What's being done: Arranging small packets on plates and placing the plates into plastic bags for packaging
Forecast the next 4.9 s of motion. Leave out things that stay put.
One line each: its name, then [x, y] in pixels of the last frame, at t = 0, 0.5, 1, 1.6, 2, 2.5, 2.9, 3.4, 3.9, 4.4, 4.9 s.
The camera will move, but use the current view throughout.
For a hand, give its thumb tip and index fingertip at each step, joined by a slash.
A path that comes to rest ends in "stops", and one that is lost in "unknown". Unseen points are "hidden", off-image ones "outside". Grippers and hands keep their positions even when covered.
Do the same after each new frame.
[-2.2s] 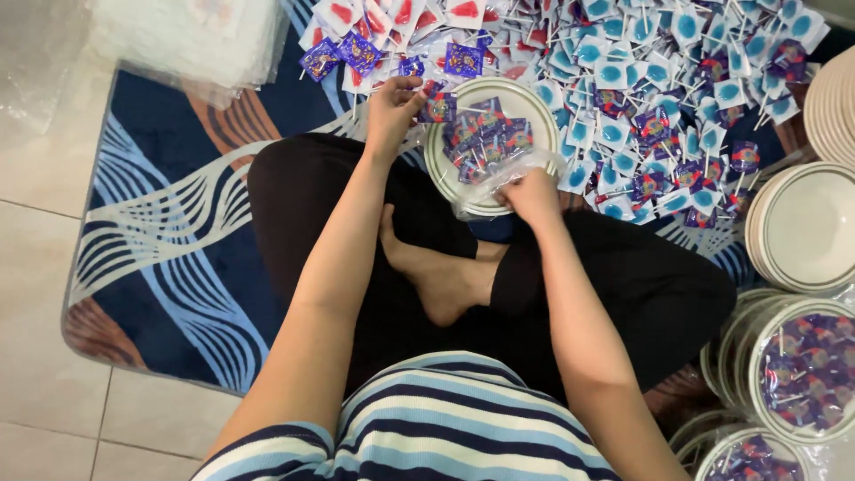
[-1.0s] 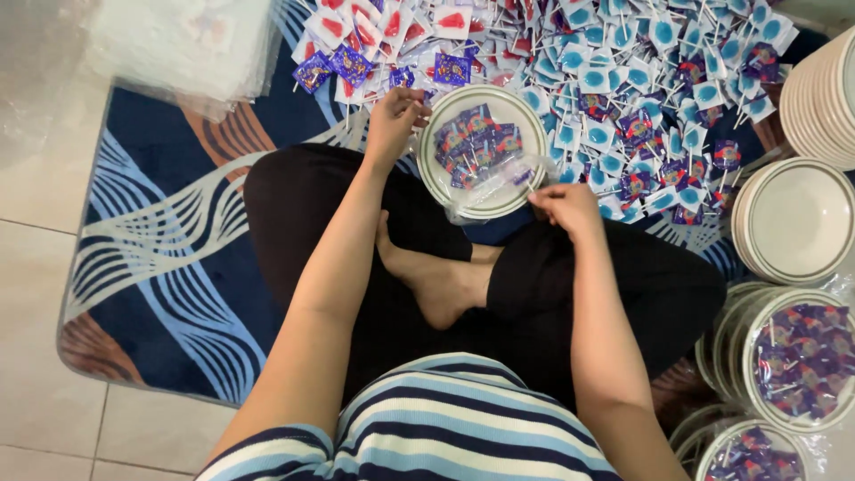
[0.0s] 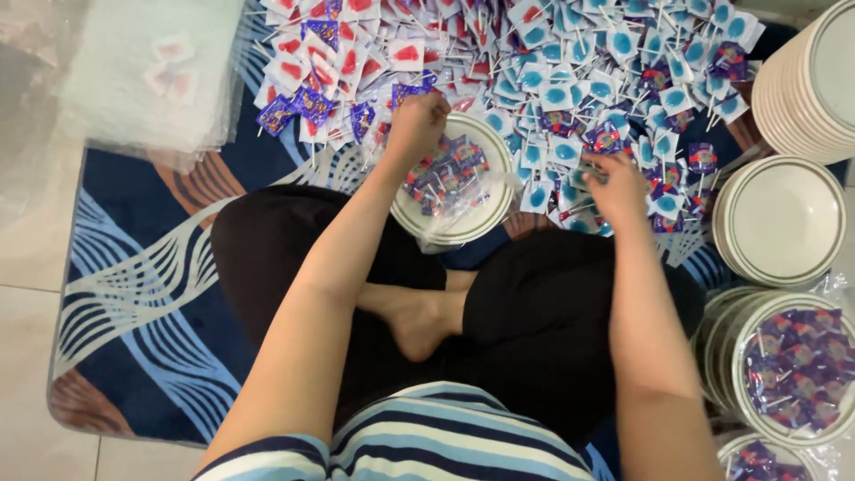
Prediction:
purple lollipop packet: hidden hidden [577, 160] [573, 181] [491, 226] [458, 184] hidden hidden hidden hidden hidden
purple lollipop packet: hidden hidden [534, 81] [405, 106] [394, 116] [402, 122] [413, 122] [425, 135] [509, 152] [452, 208] hidden
left hand: [443, 118]/[445, 113] [520, 107]/[516, 98] [479, 114]/[504, 103] [383, 140]/[389, 137] [377, 153]/[384, 156] [386, 149]/[388, 154] [389, 150]/[391, 158] [408, 171]/[406, 170] [393, 155]/[393, 155] [376, 150]/[375, 148] [385, 150]/[384, 148]
right hand: [582, 177]/[581, 158] [565, 177]/[562, 162] [591, 157]/[600, 135] [588, 179]/[590, 179] [517, 245]/[514, 242] [483, 185]/[483, 185] [499, 189]/[499, 199] [419, 158]/[419, 162] [500, 178]/[502, 174] [471, 221]/[476, 218] [510, 210]/[509, 201]

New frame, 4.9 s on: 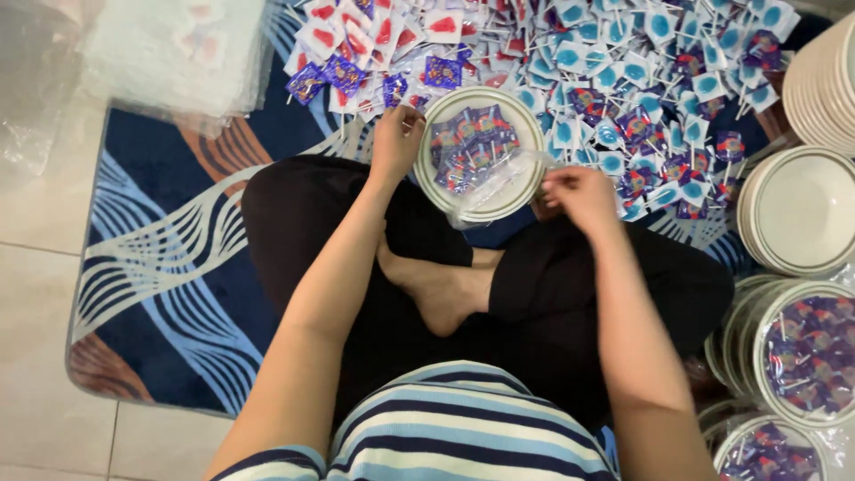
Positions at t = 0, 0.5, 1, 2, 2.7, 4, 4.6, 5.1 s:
purple lollipop packet: hidden [641, 158] [662, 154] [493, 174] hidden hidden hidden hidden
purple lollipop packet: [588, 103] [588, 103] [588, 103] [416, 89] [468, 100] [492, 167] hidden hidden
left hand: [421, 123]/[420, 121] [522, 90]/[520, 96] [539, 107]/[537, 107] [406, 128]/[405, 121] [446, 138]/[443, 137] [414, 119]/[420, 123] [520, 113]/[533, 110] [572, 124]/[569, 114]
right hand: [545, 188]/[544, 179] [627, 172]/[636, 152] [652, 158]/[663, 145] [510, 200]/[515, 190] [485, 150]/[482, 141] [518, 179]/[516, 174] [658, 188]/[658, 174] [648, 161]/[652, 150]

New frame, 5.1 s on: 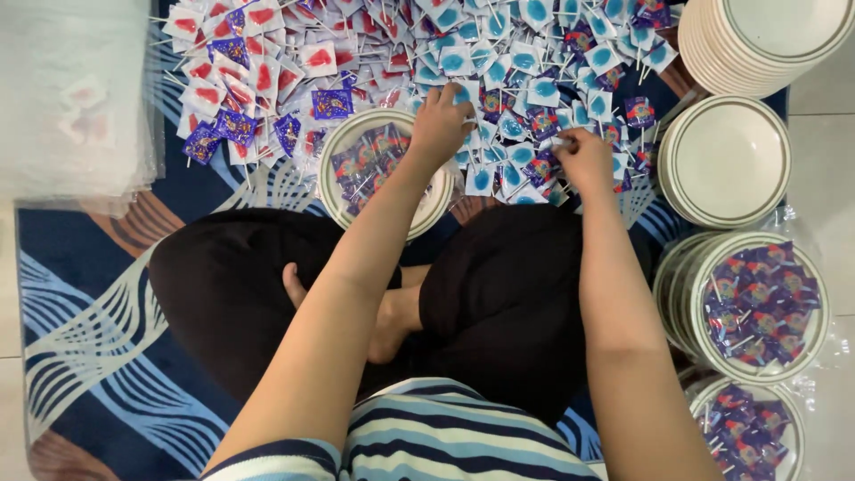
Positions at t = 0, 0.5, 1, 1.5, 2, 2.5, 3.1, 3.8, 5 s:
purple lollipop packet: hidden [546, 154] [538, 169] [428, 210] [400, 189] hidden hidden hidden hidden
purple lollipop packet: hidden hidden [458, 75] [318, 128] [337, 140] [355, 135] [431, 169] [409, 180] hidden
left hand: [474, 125]/[468, 115] [456, 123]/[455, 108] [440, 110]/[442, 111] [315, 170]/[320, 158] [325, 171]/[327, 163] [335, 171]/[336, 170] [323, 159]/[328, 168] [309, 151]/[321, 159] [476, 126]/[456, 106]
right hand: [553, 147]/[557, 134] [559, 135]/[557, 135] [539, 154]/[541, 154] [453, 222]/[453, 219] [427, 179]/[428, 176] [371, 179]/[372, 174] [436, 199]/[441, 204] [426, 198]/[429, 196] [527, 158]/[535, 138]

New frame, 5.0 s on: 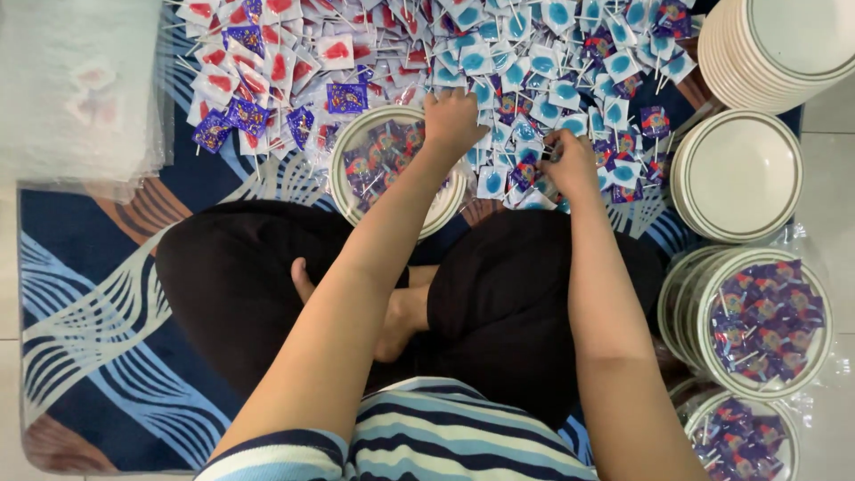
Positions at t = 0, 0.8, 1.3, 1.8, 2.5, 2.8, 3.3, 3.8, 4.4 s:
purple lollipop packet: hidden [556, 139] [519, 174] [460, 207] [413, 182] hidden hidden hidden hidden
purple lollipop packet: hidden [392, 102] [294, 127] [303, 122] [335, 132] [347, 130] [364, 140] [443, 216] [417, 184]
left hand: [488, 128]/[469, 108] [365, 120]/[365, 122] [302, 154]/[310, 158] [305, 170]/[311, 156] [322, 167]/[326, 163] [333, 162]/[333, 159] [348, 180]/[349, 174] [310, 154]/[318, 154] [312, 152]/[320, 153]
right hand: [539, 163]/[548, 144] [554, 132]/[553, 128] [529, 162]/[532, 165] [495, 213]/[496, 221] [436, 197]/[435, 199] [437, 197]/[440, 195] [353, 162]/[358, 172] [456, 229]/[461, 235] [421, 201]/[434, 201]

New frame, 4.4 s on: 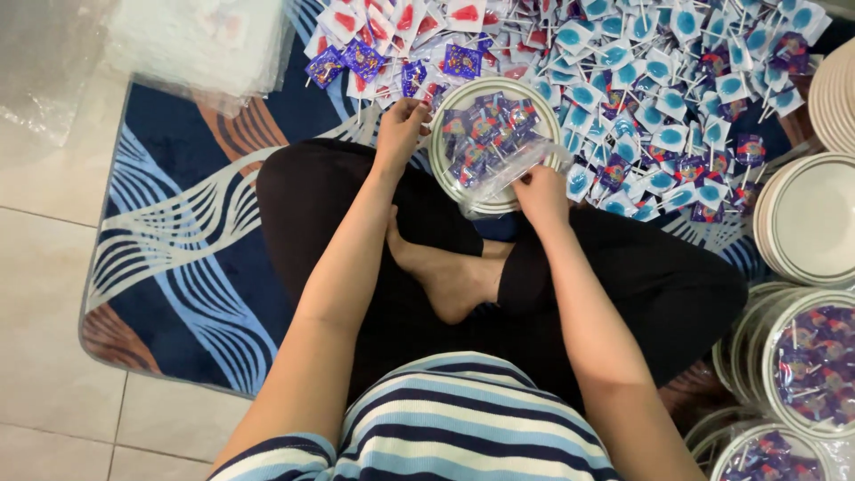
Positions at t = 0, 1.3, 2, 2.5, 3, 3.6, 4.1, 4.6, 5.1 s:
purple lollipop packet: hidden hidden [640, 82] [566, 141] [501, 168] hidden hidden hidden hidden
purple lollipop packet: hidden hidden hidden [438, 62] [432, 72] [454, 77] [493, 93] [510, 198] [486, 172]
left hand: [425, 105]/[429, 109] [552, 76]/[569, 66] [538, 64]/[556, 60] [431, 85]/[433, 92] [416, 114]/[425, 107] [434, 114]/[437, 109] [455, 129]/[459, 124] [417, 117]/[423, 115] [425, 114]/[427, 110]
right hand: [506, 178]/[517, 181] [600, 118]/[606, 109] [640, 123]/[634, 119] [595, 168]/[588, 171] [516, 184]/[519, 187] [551, 150]/[555, 158] [469, 116]/[472, 118] [527, 218]/[526, 224] [495, 186]/[503, 188]

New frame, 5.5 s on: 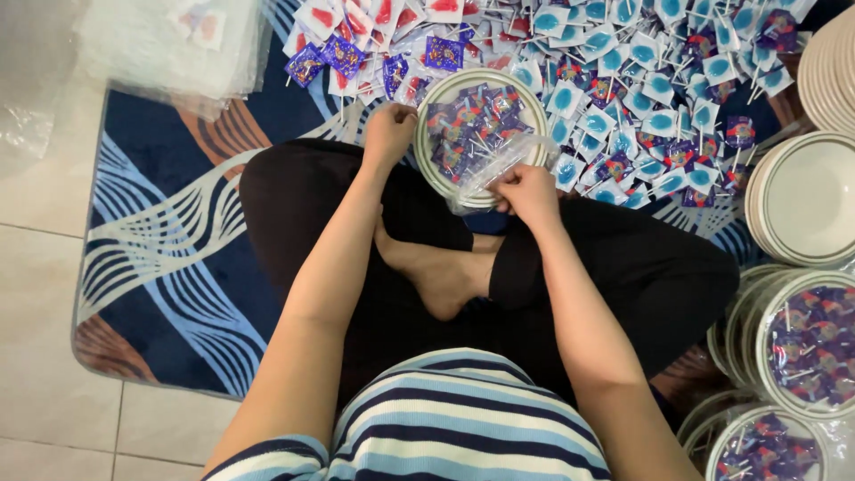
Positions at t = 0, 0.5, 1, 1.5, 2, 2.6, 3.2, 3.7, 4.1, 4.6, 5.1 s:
blue and white lollipop packet: [566, 171] [566, 171] [625, 124] [674, 120] hidden hidden hidden hidden hidden hidden hidden
purple lollipop packet with blue and white back: hidden hidden hidden [725, 147] [565, 173] [539, 180] [500, 153] hidden hidden hidden hidden
purple lollipop packet: hidden hidden hidden hidden [492, 39] [415, 79] [442, 92] [473, 117] [545, 172] [497, 151] hidden
left hand: [414, 117]/[416, 114] [473, 99]/[474, 94] [558, 124]/[544, 106] [552, 102]/[555, 101] [483, 80]/[489, 63] [411, 119]/[417, 108] [424, 125]/[432, 117] [457, 146]/[460, 141] [427, 104]/[432, 112] [419, 108]/[427, 112] [470, 95]/[470, 91]
right hand: [491, 188]/[494, 189] [606, 152]/[584, 139] [667, 128]/[666, 120] [723, 132]/[725, 130] [600, 180]/[597, 175] [564, 198]/[560, 194] [526, 157]/[531, 168] [469, 140]/[470, 153] [542, 200]/[539, 206] [512, 165]/[519, 167] [668, 150]/[668, 144]

